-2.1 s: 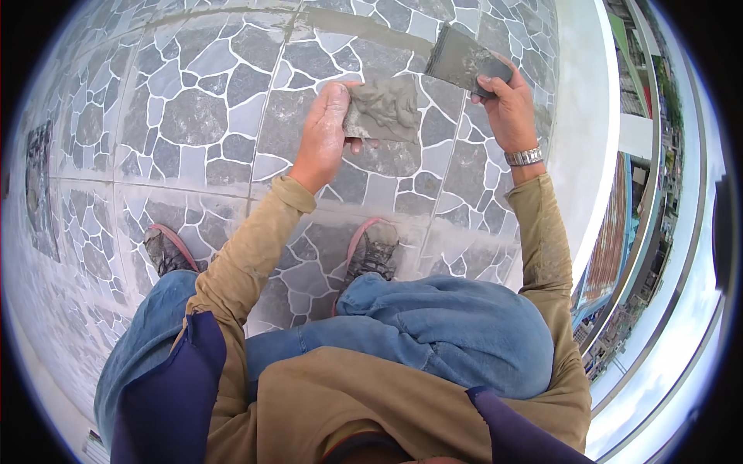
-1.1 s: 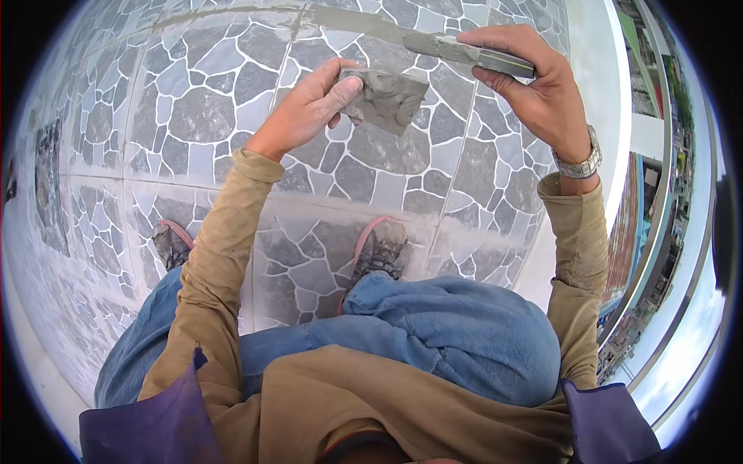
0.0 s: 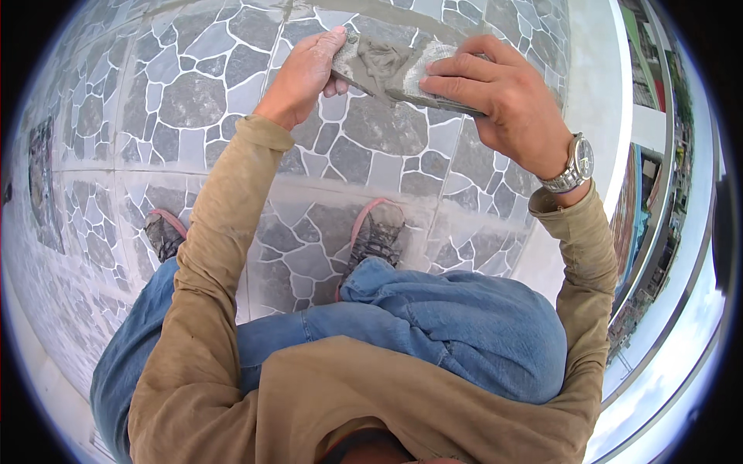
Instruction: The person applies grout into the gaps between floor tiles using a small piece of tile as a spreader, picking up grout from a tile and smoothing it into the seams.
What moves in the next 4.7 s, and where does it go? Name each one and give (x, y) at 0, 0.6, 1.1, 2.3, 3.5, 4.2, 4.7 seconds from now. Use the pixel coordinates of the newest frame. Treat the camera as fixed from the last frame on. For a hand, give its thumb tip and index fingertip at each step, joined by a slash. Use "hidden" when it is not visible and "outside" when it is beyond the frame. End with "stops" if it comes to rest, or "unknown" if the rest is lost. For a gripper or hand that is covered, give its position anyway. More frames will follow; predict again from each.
flat tile piece heaped with grout: (371, 65) (345, 91) (328, 95) (331, 98) (332, 96) (327, 90) (332, 83)
dark flat grout spreader: (439, 81) (485, 62) (478, 86) (477, 120) (469, 105) (469, 136) (487, 112)
left hand: (342, 29)/(356, 54) (317, 67)/(332, 84) (301, 75)/(315, 91) (306, 78)/(319, 95) (304, 77)/(321, 94) (300, 75)/(316, 88) (306, 69)/(325, 79)
right hand: (471, 92)/(436, 76) (509, 81)/(493, 64) (501, 110)/(485, 89) (499, 134)/(476, 114) (491, 122)/(471, 99) (497, 166)/(470, 144) (508, 134)/(490, 108)

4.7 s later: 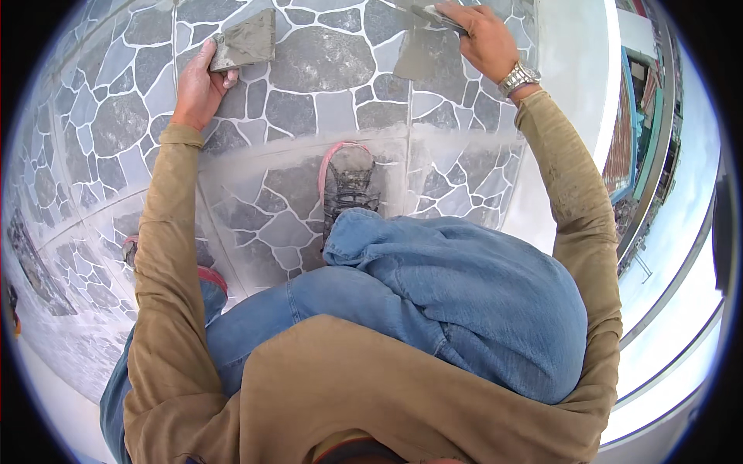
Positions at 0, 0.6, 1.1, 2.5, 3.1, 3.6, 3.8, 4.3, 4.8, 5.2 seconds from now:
flat tile piece heaped with grout: (244, 43) (243, 37) (226, 33) (275, 24) (364, 12) (367, 3) (370, 24) (338, 67) (342, 64) (271, 59)
dark flat grout spreader: (438, 17) (421, 88) (437, 20) outside (523, 10) (526, 38) (527, 27) (552, 51) (422, 114) (424, 20)
left hand: (210, 41)/(235, 42) (209, 34)/(230, 38) (191, 38)/(214, 36) (225, 18)/(264, 20) (312, 16)/(357, 10) outside (297, 10)/(343, 16) (299, 27)/(317, 53) (311, 32)/(320, 53) (232, 48)/(249, 61)
right hand: (470, 37)/(440, 12) (454, 111)/(417, 97) (463, 38)/(432, 12) (417, 6)/outside (515, 43)/(516, 15) (530, 75)/(529, 48) (551, 53)/(541, 32) (606, 83)/(581, 18) (449, 118)/(415, 105) (449, 33)/(423, 14)

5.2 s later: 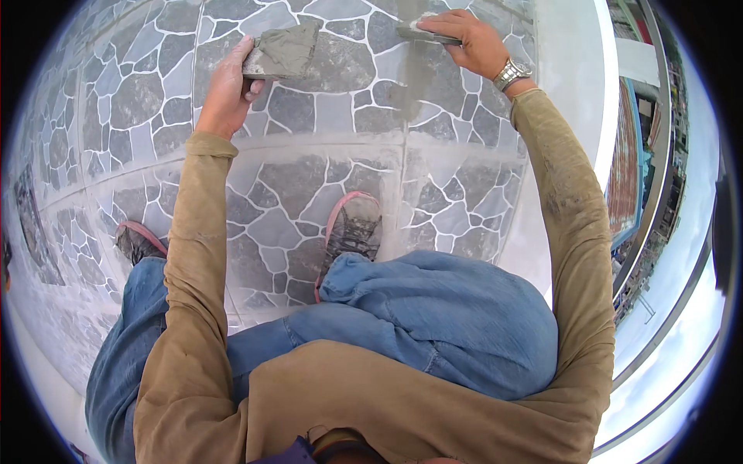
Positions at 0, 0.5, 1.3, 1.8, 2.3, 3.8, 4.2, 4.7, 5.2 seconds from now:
flat tile piece heaped with grout: (282, 53) (235, 38) (40, 231) (50, 198) (61, 204) (60, 190) (61, 182) (69, 174) (67, 168)
dark flat grout spreader: (427, 32) (419, 25) (449, 48) (411, 21) hidden (420, 32) (423, 69) (413, 125) (414, 121)
left hand: (249, 39)/(262, 53) (202, 22)/(214, 39) (33, 226)/(45, 203) (48, 207)/(60, 192) (55, 213)/(65, 198) (53, 204)/(66, 194) (56, 198)/(70, 188) (62, 190)/(77, 180) (60, 185)/(76, 175)
right hand: (450, 46)/(426, 26) (452, 44)/(421, 25) (474, 58)/(443, 40) (440, 35)/(419, 19) outside (438, 40)/(421, 28) (446, 83)/(424, 63) (433, 143)/(411, 127) (444, 148)/(410, 132)

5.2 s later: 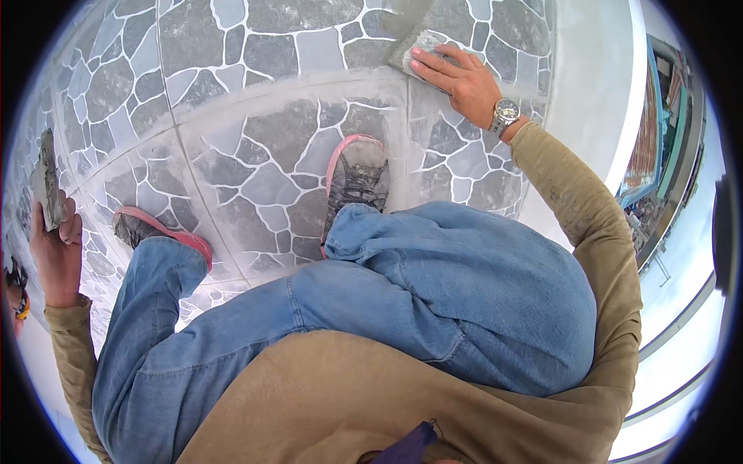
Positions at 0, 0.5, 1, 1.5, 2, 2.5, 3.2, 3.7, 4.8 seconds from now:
flat tile piece heaped with grout: (46, 182) (46, 186) (57, 158) (63, 159) (58, 166) (58, 175) (113, 118) outside outside
dark flat grout spreader: (417, 55) (411, 65) (411, 21) (436, 7) outside (434, 43) outside outside outside
left hand: (44, 201)/(56, 185) (45, 204)/(59, 188) (52, 176)/(68, 161) (54, 176)/(69, 164) (52, 185)/(66, 171) (50, 190)/(64, 178) (80, 118)/(107, 113) outside outside
right hand: (454, 83)/(413, 66) (436, 81)/(407, 56) (443, 42)/(413, 20) (452, 24)/outside (443, 17)/outside (467, 61)/(432, 37) (462, 14)/outside outside outside

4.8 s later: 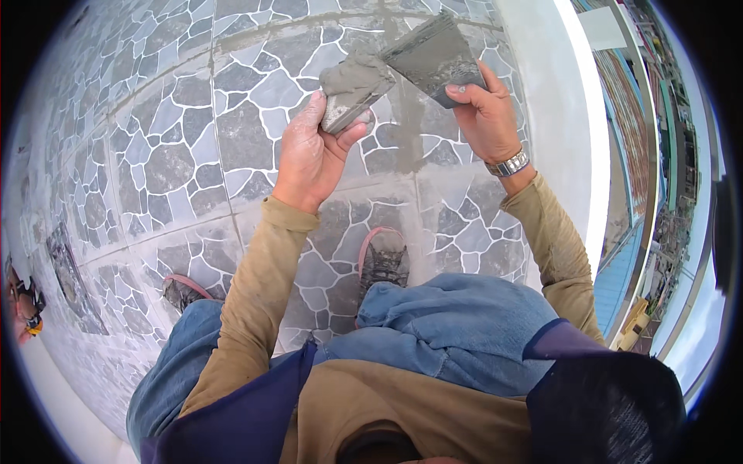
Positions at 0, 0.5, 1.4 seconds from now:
flat tile piece heaped with grout: (354, 90) (341, 90) (358, 105)
dark flat grout spreader: (435, 60) (452, 116) (455, 57)
left hand: (314, 94)/(346, 84) (298, 78)/(318, 65) (317, 101)/(344, 99)
right hand: (455, 86)/(446, 58) (462, 72)/(451, 71) (481, 50)/(466, 44)

